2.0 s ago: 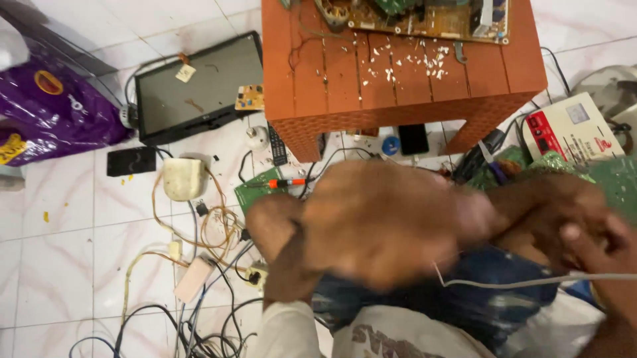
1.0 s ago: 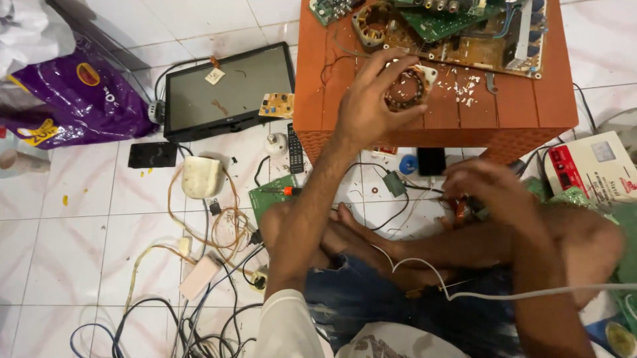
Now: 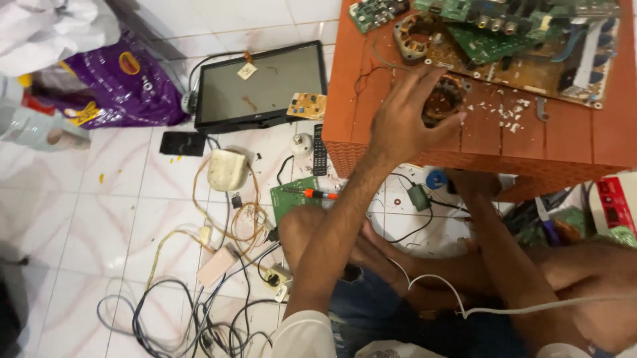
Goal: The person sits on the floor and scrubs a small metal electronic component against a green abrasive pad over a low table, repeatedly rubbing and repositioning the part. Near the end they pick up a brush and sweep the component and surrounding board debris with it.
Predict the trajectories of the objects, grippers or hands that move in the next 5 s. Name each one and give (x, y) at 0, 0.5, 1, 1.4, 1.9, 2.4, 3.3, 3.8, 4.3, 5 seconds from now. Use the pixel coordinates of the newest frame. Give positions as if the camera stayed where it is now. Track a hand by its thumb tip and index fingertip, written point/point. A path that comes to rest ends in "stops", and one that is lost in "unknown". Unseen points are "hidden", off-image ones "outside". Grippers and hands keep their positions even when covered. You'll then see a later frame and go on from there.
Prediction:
metal motor stator with copper windings: (442, 98) (440, 99) (438, 103) (435, 105) (439, 106) (442, 105) (441, 101) (443, 105) (451, 110) (441, 111)
left hand: (460, 117)/(440, 69) (461, 119)/(440, 70) (459, 120)/(437, 73) (455, 122)/(433, 74) (460, 123)/(436, 76) (463, 121)/(439, 73) (461, 118)/(440, 71) (464, 123)/(452, 80) (464, 126)/(462, 103) (457, 127)/(420, 74)
right hand: (435, 160)/(454, 146) (445, 167)/(469, 154) (445, 170)/(488, 158) (442, 173)/(488, 159) (448, 161)/(481, 139) (447, 157)/(483, 138) (449, 208)/(457, 204) (440, 231)/(443, 231) (438, 242)/(444, 239) (431, 219)/(442, 214)

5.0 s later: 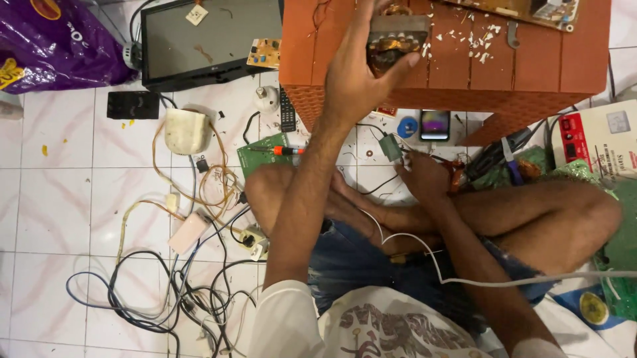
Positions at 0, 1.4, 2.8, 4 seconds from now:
metal motor stator with copper windings: (396, 42) (393, 43) (383, 35) (380, 36)
green abrasive pad: (391, 148) (398, 35) (417, 10) (391, 3)
left hand: (414, 59)/outside (405, 70)/outside (398, 44)/outside (401, 42)/outside
right hand: (398, 169)/(409, 163) (410, 43)/(430, 24) (419, 16)/outside (407, 23)/(404, 8)

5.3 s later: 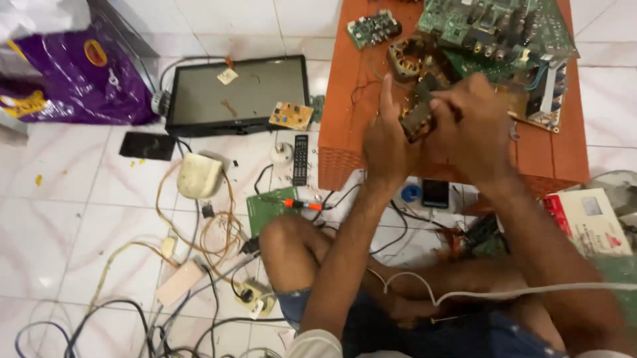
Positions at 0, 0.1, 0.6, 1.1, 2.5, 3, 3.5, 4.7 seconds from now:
metal motor stator with copper windings: (418, 115) (426, 105) (422, 114) (421, 115) (410, 120) (415, 115) (421, 111) (425, 117)
green abrasive pad: (428, 89) (413, 107) (476, 120) (485, 124) (417, 100) (420, 97) (407, 115) (410, 126)
left hand: (419, 122)/(384, 77) (426, 115)/(385, 67) (440, 117)/(397, 74) (431, 124)/(401, 75) (413, 119)/(377, 76) (406, 106)/(383, 72) (413, 109)/(382, 75) (419, 145)/(388, 78)
right hand: (429, 108)/(434, 112) (424, 119)/(431, 123) (492, 133)/(481, 121) (505, 131)/(499, 143) (424, 116)/(419, 103) (428, 118)/(422, 104) (427, 124)/(431, 124) (437, 137)/(431, 122)

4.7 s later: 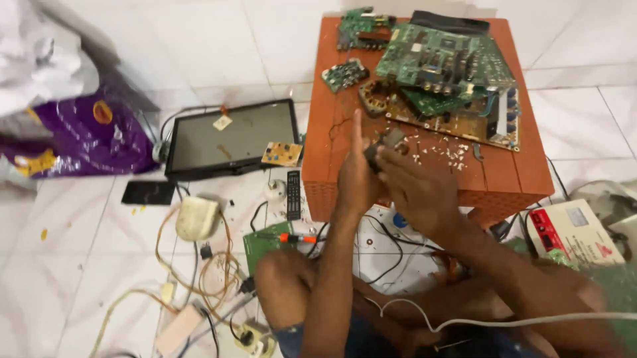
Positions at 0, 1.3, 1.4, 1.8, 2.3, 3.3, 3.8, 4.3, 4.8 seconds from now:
green abrasive pad: (374, 153) (391, 136) (378, 150) (386, 145) (380, 147) (374, 147) stops
left hand: (389, 170)/(353, 115) (394, 163)/(360, 110) (389, 161)/(360, 108) (401, 157)/(362, 108) (398, 158)/(363, 110) (385, 159)/(352, 105) stops
right hand: (398, 161)/(392, 149) (403, 155)/(393, 138) (405, 168)/(389, 150) (401, 158)/(402, 144) (405, 147)/(402, 130) (397, 148)/(394, 137) (396, 160)/(387, 151) (391, 168)/(389, 162) (389, 160)/(387, 151)

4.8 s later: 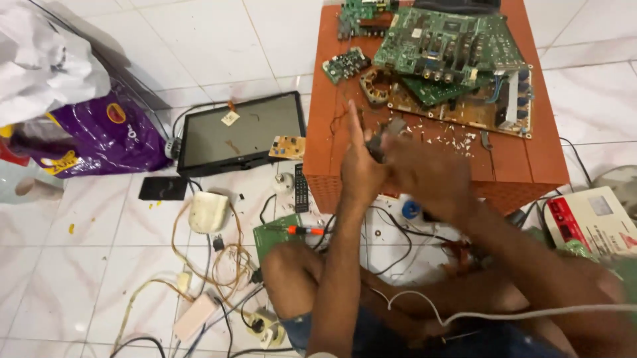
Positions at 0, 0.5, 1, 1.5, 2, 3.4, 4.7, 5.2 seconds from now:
metal motor stator with copper windings: (388, 135) (385, 138) (385, 139) (384, 147) (390, 145) (391, 149) (390, 147) (394, 150)
green abrasive pad: (375, 145) (376, 141) (377, 142) (384, 133) (443, 131) (394, 143) (380, 151) (383, 156)
left hand: (393, 155)/(348, 105) (393, 157)/(348, 107) (391, 162)/(347, 106) (396, 162)/(350, 111) (408, 163)/(369, 110) (405, 171)/(392, 122) (397, 171)/(384, 116) (407, 175)/(381, 116)
right hand: (392, 158)/(390, 149) (397, 161)/(387, 150) (397, 160)/(389, 143) (389, 161)/(391, 137) (459, 139)/(452, 141) (413, 151)/(413, 151) (394, 163)/(386, 150) (402, 160)/(393, 148)

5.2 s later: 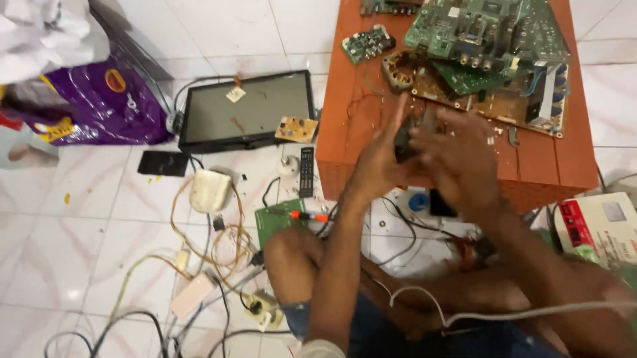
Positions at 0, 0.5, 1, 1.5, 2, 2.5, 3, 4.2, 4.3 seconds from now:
metal motor stator with copper windings: (415, 133) (412, 132) (406, 129) (402, 128) (370, 119) (363, 114) (400, 131) (392, 153) (392, 152)
green abrasive pad: (404, 138) (497, 154) (481, 201) (466, 220) (463, 238) (449, 239) (446, 241) stops
left hand: (426, 161)/(404, 95) (429, 157)/(407, 96) (412, 139)/(408, 104) (395, 118)/(405, 97) (349, 103)/(356, 90) (332, 95)/(346, 88) (398, 109)/(404, 102) (396, 178)/(380, 133) (397, 175)/(385, 133)
right hand: (425, 144)/(416, 131) (514, 163)/(500, 139) (492, 213)/(486, 197) (481, 227)/(477, 225) (476, 247)/(467, 234) (462, 245)/(455, 240) (456, 244)/(458, 249) (452, 244)/(456, 250) (450, 243)/(454, 250)

